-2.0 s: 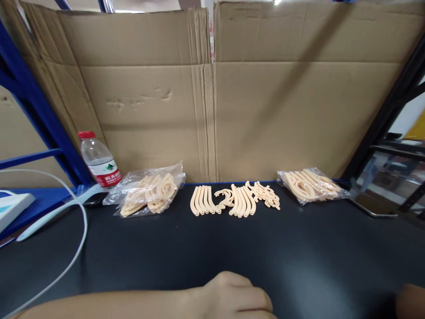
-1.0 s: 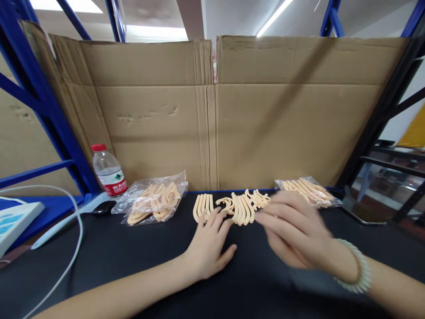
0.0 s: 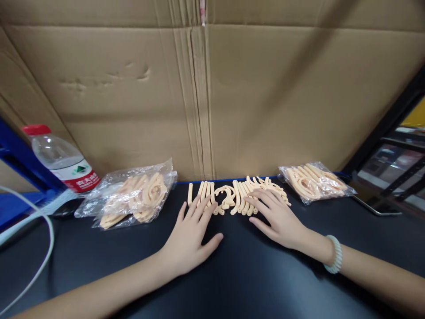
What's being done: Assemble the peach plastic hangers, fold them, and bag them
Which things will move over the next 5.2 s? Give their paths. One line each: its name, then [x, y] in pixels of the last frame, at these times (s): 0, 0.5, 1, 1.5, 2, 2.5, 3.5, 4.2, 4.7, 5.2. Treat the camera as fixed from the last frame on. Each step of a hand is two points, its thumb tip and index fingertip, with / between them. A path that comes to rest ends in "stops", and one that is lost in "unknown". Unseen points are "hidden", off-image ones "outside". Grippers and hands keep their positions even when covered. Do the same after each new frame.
peach plastic hanger arm: [190, 195] [192, 203] [190, 199] [207, 214] [206, 216] [213, 220] [208, 237] [207, 234] [211, 227] [209, 224]
peach plastic hanger hook: [226, 193] [226, 193] [228, 193] [245, 213] [249, 216] [243, 228] [242, 226] [244, 220] [242, 222] [226, 220]
left hand: [219, 232]/[218, 205] [197, 214]/[197, 194] [196, 213]/[198, 213] [205, 222]/[214, 221] [217, 228]/[215, 231] [219, 227]/[214, 219] [228, 242]/[223, 240] [232, 240]/[224, 241] [234, 240]/[222, 234] [234, 239]/[233, 242]
right hand: [252, 218]/[244, 201] [229, 203]/[227, 201] [236, 188]/[231, 189] [249, 206]/[243, 209] [247, 221]/[245, 210] [236, 249]/[233, 245] [239, 236]/[239, 240] [237, 236]/[241, 240] [234, 245]/[241, 249] [242, 215]/[233, 209]

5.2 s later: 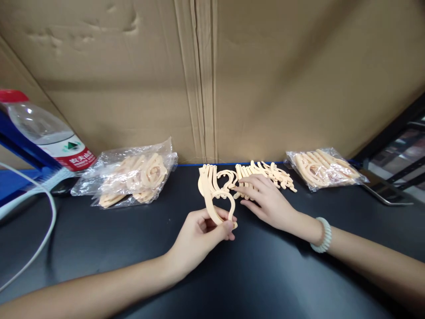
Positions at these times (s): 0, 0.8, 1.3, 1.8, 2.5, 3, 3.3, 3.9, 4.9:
peach plastic hanger arm: [211, 206] [219, 199] [224, 201] [210, 203] [202, 207] [203, 209] [204, 211] [199, 209] [213, 220]
peach plastic hanger hook: [228, 203] [234, 201] [238, 204] [243, 203] [228, 204] [227, 210] [228, 213] [229, 202] [238, 191]
peach plastic hanger arm: [240, 180] [250, 182] [244, 172] [247, 175] [251, 186] [252, 194] [249, 196] [255, 201] [269, 214]
left hand: [238, 223]/[235, 225] [238, 219]/[233, 222] [237, 222]/[233, 222] [240, 229]/[227, 223] [237, 221]/[231, 219] [238, 226]/[234, 224] [240, 228]/[237, 227] [236, 222]/[235, 224] [208, 216]/[200, 217]
right hand: [245, 199]/[235, 192] [262, 185]/[254, 182] [252, 203]/[245, 194] [251, 201]/[246, 194] [247, 210]/[244, 200] [242, 217]/[237, 210] [240, 219]/[236, 215] [240, 227]/[237, 222] [280, 207]/[280, 209]

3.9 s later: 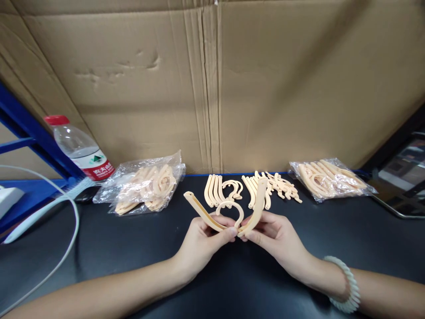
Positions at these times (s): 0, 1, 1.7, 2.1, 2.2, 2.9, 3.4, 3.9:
peach plastic hanger arm: [206, 217] [219, 230] [220, 243] [222, 243] [222, 243] [222, 252] [221, 254] [225, 252]
peach plastic hanger hook: [234, 211] [243, 200] [244, 210] [245, 207] [244, 206] [246, 213] stops
peach plastic hanger arm: [258, 210] [275, 224] [272, 231] [273, 230] [273, 230] [278, 235] [285, 252] [284, 251]
left hand: [241, 230]/[240, 232] [214, 224]/[207, 225] [214, 240]/[216, 244] [214, 236]/[215, 244] [216, 238]/[215, 245] [213, 245]/[221, 239] [213, 247]/[219, 245] [206, 216]/[210, 214]
right hand: [244, 234]/[242, 229] [284, 217]/[284, 219] [283, 229]/[283, 227] [285, 226]/[283, 227] [286, 228]/[286, 231] [294, 220]/[290, 224] [304, 208]/[299, 216] [254, 196]/[249, 199]

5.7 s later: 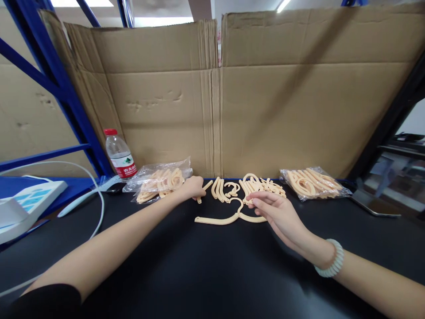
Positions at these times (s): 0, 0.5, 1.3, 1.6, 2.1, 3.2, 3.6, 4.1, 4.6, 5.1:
peach plastic hanger arm: [204, 190] [213, 196] [213, 221] [213, 226] [211, 229] [215, 218] [210, 216] [209, 215] [208, 214] [206, 217]
peach plastic hanger hook: [252, 184] [253, 202] [246, 209] [248, 209] [248, 211] [237, 218] [233, 211] [230, 211] [229, 211] [229, 215]
left hand: [208, 189]/[206, 187] [225, 202]/[220, 202] [227, 226]/[224, 223] [228, 228]/[222, 227] [230, 232]/[221, 230] [238, 234]/[234, 232] [236, 228]/[233, 229] [234, 226]/[230, 228] stops
right hand: [252, 200]/[250, 198] [245, 214]/[246, 210] [240, 220]/[237, 223] [239, 220]/[237, 224] [236, 219]/[238, 224] [238, 219]/[237, 217] [246, 202]/[240, 197] [249, 193]/[245, 194] [259, 192]/[252, 194] [245, 212]/[252, 180]

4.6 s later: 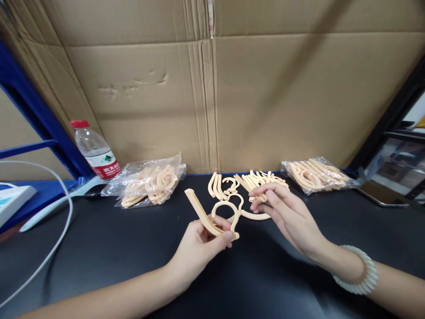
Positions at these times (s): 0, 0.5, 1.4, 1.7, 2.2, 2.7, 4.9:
peach plastic hanger arm: [205, 220] [203, 224] [201, 230] [202, 228] [202, 227] [203, 220] [218, 223]
peach plastic hanger hook: [229, 212] [230, 217] [225, 234] [225, 230] [225, 227] [228, 208] [236, 202]
peach plastic hanger arm: [257, 194] [253, 195] [258, 211] [257, 212] [256, 223] [259, 213] [267, 222]
left hand: [238, 233]/[231, 234] [237, 235]/[230, 236] [240, 243]/[237, 241] [240, 242]/[237, 240] [239, 242]/[235, 241] [236, 232]/[226, 234] unknown
right hand: [267, 192]/[259, 195] [251, 217]/[256, 177] [243, 232]/[236, 216] [243, 232]/[234, 216] [242, 240]/[242, 242] [241, 232]/[244, 224] [275, 223]/[276, 221]

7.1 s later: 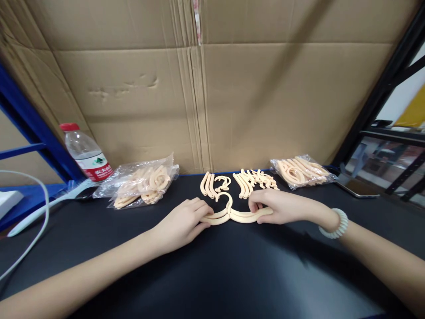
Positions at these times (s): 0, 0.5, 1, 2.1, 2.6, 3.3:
peach plastic hanger arm: [203, 184] [203, 184] [201, 184] [195, 217] [193, 221] [193, 236]
peach plastic hanger hook: [223, 183] [223, 183] [220, 184] [246, 212] [238, 201] [236, 207]
left hand: [209, 223]/[213, 221] [202, 208]/[207, 204] [207, 182]/[206, 178] [218, 223]/[205, 217] [219, 226]/[209, 223] [219, 232]/[215, 235]
right hand: [261, 219]/[258, 216] [251, 205]/[251, 205] [220, 189]/[223, 189] [241, 202]/[240, 200] [237, 212]/[240, 213] [232, 226]/[230, 226]

